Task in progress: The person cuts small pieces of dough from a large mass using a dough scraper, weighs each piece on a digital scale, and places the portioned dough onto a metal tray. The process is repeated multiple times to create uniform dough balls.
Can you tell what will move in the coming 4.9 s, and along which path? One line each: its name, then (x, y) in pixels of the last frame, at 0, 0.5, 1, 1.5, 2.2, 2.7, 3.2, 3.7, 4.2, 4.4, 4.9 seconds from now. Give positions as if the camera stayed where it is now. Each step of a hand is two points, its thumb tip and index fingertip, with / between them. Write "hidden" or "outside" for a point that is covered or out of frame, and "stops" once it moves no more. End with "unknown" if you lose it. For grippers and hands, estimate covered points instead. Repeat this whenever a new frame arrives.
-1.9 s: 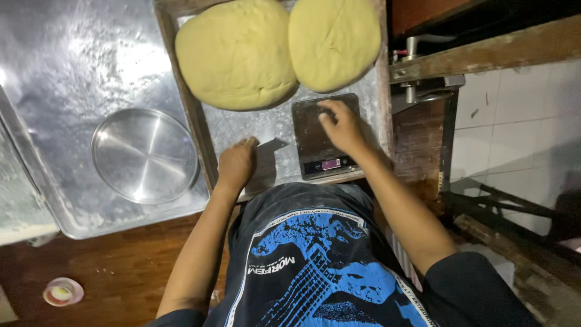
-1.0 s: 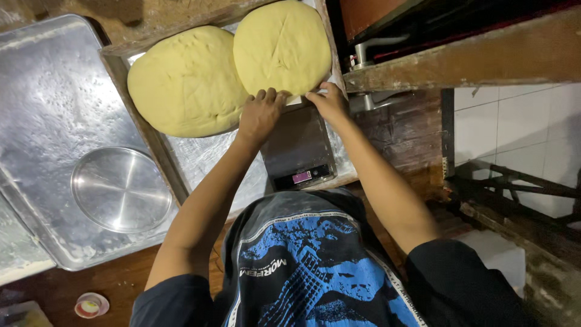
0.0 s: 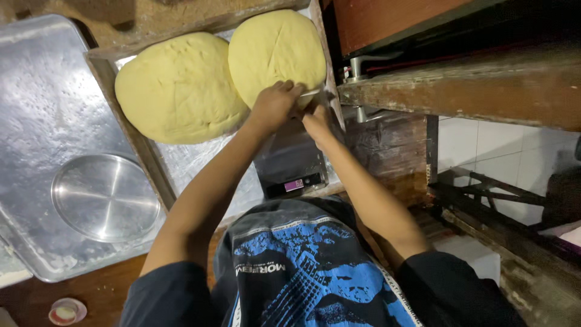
white plastic dough scraper: (307, 95) (319, 91) (308, 83) (319, 98) (312, 105) (272, 102) (280, 113) (285, 100) (168, 157) (159, 188) (162, 197)
strip of yellow dough: hidden hidden (310, 100) (303, 115) (294, 134) (287, 132) (293, 129) (285, 138) (214, 193) (207, 184) (199, 196)
left hand: (298, 104)/(303, 89) (311, 98)/(311, 88) (303, 100)/(304, 80) (308, 99)/(312, 97) (300, 111)/(302, 105) (260, 105)/(260, 106) (269, 115)/(275, 114) (277, 106)/(275, 101) (183, 161)/(170, 153) (170, 189)/(159, 187) (171, 198)/(167, 199)
right hand: (283, 99)/(294, 97) (300, 113)/(296, 107) (299, 94)/(321, 112) (299, 119)/(298, 122) (296, 130)/(296, 127) (294, 136)/(303, 129) (297, 135)/(304, 129) (293, 138)/(300, 131) (211, 194)/(210, 174) (212, 191)/(201, 170) (203, 182)/(193, 172)

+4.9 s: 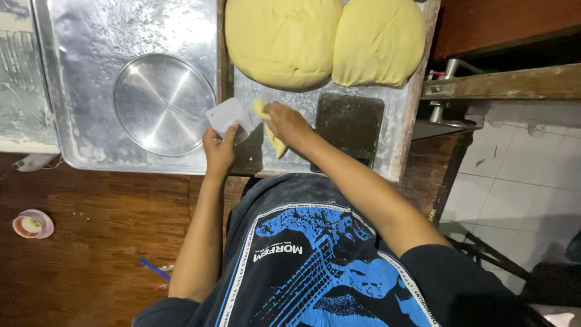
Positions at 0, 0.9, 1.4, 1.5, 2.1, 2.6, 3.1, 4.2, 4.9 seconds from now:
white plastic dough scraper: (229, 119) (268, 129) (299, 131) (300, 124) (265, 120) (263, 124) (275, 130) (295, 125) (260, 130)
strip of yellow dough: (270, 128) (258, 119) stops
small yellow dough piece: hidden hidden hidden hidden (321, 129) (277, 133) hidden hidden (315, 136)
left hand: (237, 123)/(231, 123) (268, 142)/(263, 127) (283, 136)/(288, 123) (285, 127)/(290, 113) (268, 128)/(258, 120) (265, 132)/(257, 125) (275, 144)/(267, 130) (280, 131)/(285, 117) (261, 139)/(251, 128)
right hand: (268, 121)/(263, 108) (279, 145)/(280, 131) (294, 148)/(291, 146) (295, 156)/(295, 152) (320, 141)/(324, 125) (279, 145)/(279, 127) (282, 142)/(284, 136) (292, 151)/(292, 131) (319, 144)/(318, 130)

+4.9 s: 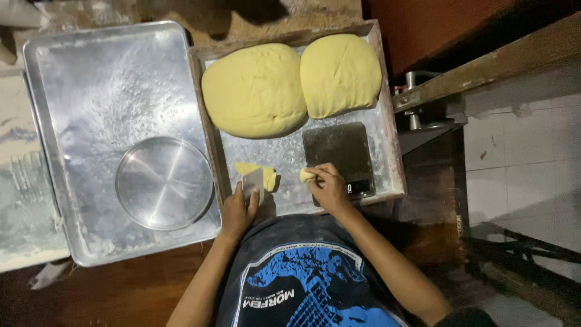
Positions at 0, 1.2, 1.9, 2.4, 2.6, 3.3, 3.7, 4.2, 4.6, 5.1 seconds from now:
white plastic dough scraper: (253, 183) (263, 178) (272, 178) (287, 175) (284, 172) (279, 172) stops
small yellow dough piece: (307, 175) (328, 156) (328, 156) (328, 156) (328, 156) (329, 157) (329, 153) stops
left hand: (257, 191)/(245, 184) (267, 186)/(257, 178) (274, 193)/(265, 178) (274, 188)/(275, 174) (272, 185)/(274, 171) (269, 184)/(272, 169) (273, 187)/(268, 173) stops
right hand: (312, 181)/(307, 169) (282, 206)/(277, 198) (281, 186)/(279, 184) (289, 192)/(288, 189) (293, 187)/(290, 185) (326, 165)/(326, 154) (330, 164)/(324, 162) (335, 163)/(337, 160) (340, 164)/(342, 150) (329, 155)/(331, 153)

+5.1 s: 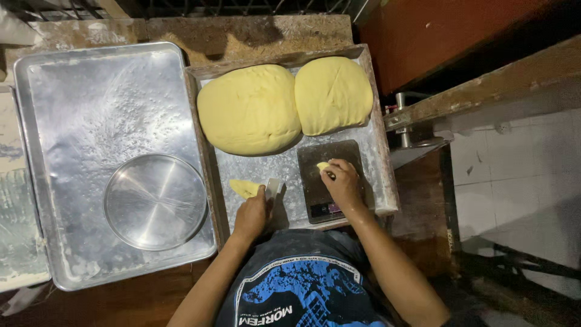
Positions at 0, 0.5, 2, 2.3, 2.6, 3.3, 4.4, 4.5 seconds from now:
white plastic dough scraper: (272, 190) (269, 188) (246, 192) (250, 195) (277, 209) hidden (263, 220) (255, 222)
small yellow dough piece: (324, 167) (325, 166) (324, 168) (297, 174) (279, 171) (239, 192) (122, 182) (122, 182)
left hand: (271, 204)/(263, 189) (269, 202)/(261, 189) (248, 204)/(239, 192) (251, 206)/(243, 194) (274, 221)/(272, 210) (239, 196)/(238, 186) (182, 199)/(171, 189) (249, 227)/(241, 200)
right hand: (323, 172)/(325, 170) (325, 173)/(326, 167) (325, 170)/(320, 158) (309, 172)/(300, 162) (286, 176)/(282, 167) (259, 189)/(256, 185) (276, 210)/(269, 205) (270, 214)/(264, 211)

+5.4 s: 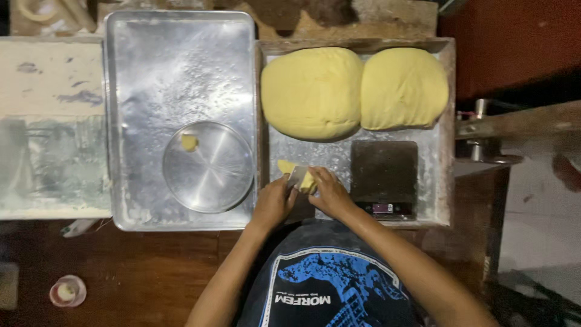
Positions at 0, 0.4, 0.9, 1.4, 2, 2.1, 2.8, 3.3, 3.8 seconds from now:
white plastic dough scraper: (297, 178) (293, 176) (294, 178) (295, 177) (309, 188) (316, 186) (332, 183) (332, 180) (362, 180)
small yellow dough piece: (189, 142) (189, 142) (189, 142) (189, 142) (189, 142) (189, 142) (179, 143) (271, 152) (318, 152)
left hand: (298, 190)/(291, 179) (294, 187)/(290, 182) (295, 189)/(289, 178) (296, 188)/(292, 181) (303, 193)/(300, 184) (253, 157)/(250, 155) (174, 147)/(174, 140) (278, 154)/(275, 142) (321, 174)/(325, 157)
right hand: (309, 195)/(308, 171) (310, 196)/(309, 172) (316, 192)/(312, 173) (308, 191)/(307, 168) (318, 188)/(317, 182) (327, 182)/(328, 176) (343, 180)/(346, 180) (344, 177)/(346, 175) (374, 179)/(377, 181)

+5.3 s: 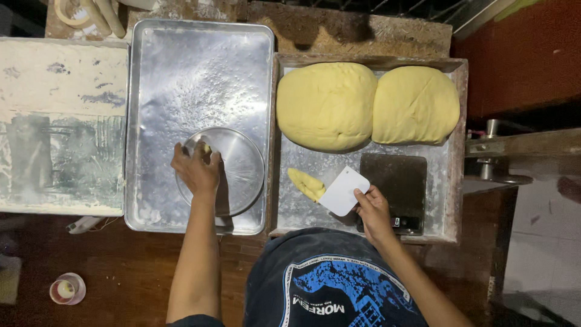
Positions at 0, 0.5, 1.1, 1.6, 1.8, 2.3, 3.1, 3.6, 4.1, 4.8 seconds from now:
white plastic dough scraper: (344, 191) (318, 182) (317, 184) (324, 182) (328, 182) (325, 181) (327, 184) (389, 188) (390, 183) (403, 183)
small yellow dough piece: hidden hidden (323, 193) (336, 196) (375, 190) (401, 190) stops
left hand: (216, 154)/(202, 145) (326, 192)/(315, 170) (304, 193)/(308, 184) (326, 193)/(313, 181) (331, 190)/(323, 181) (328, 188)/(319, 181) (330, 190)/(321, 182) (373, 211)/(380, 187) (378, 199)/(383, 178) (385, 191)/(392, 183)
right hand: (355, 189)/(357, 189) (324, 182)/(327, 175) (323, 201)/(322, 188) (333, 207)/(335, 188) (372, 202)/(381, 183) (420, 192)/(434, 175) (407, 202)/(407, 191) (393, 199)/(398, 191) (410, 198)/(415, 190) (401, 205)/(408, 193)

